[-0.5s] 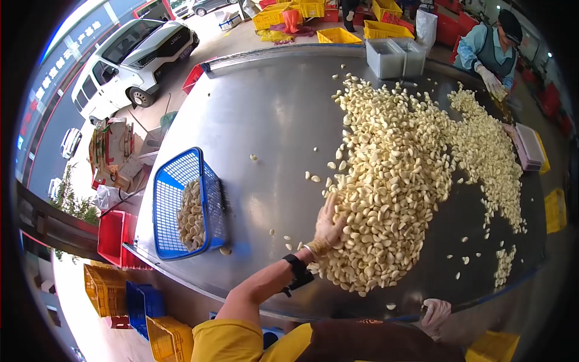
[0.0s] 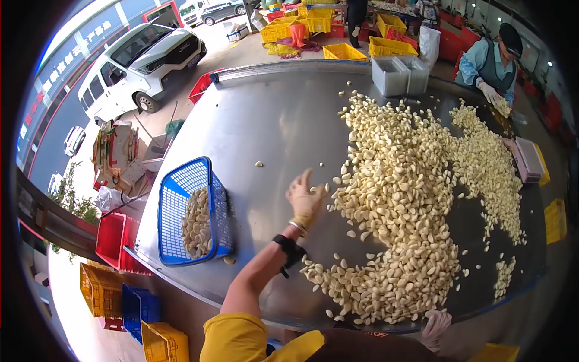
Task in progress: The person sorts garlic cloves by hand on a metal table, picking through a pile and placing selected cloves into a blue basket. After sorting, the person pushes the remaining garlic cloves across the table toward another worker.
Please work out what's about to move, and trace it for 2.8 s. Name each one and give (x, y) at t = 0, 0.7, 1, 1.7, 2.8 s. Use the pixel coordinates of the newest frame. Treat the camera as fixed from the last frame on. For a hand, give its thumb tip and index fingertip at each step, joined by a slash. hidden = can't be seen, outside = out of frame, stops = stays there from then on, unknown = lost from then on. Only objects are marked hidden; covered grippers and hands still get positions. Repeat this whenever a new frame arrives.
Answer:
left hand: (323, 189)/(310, 173) (336, 245)/(331, 221) (244, 258)/(234, 255) (382, 288)/(379, 256) (225, 231)/(210, 216)
right hand: (433, 316)/(430, 316) (433, 314)/(431, 315) (432, 315)/(431, 315) (433, 317)/(431, 316) (390, 244)/(392, 243)

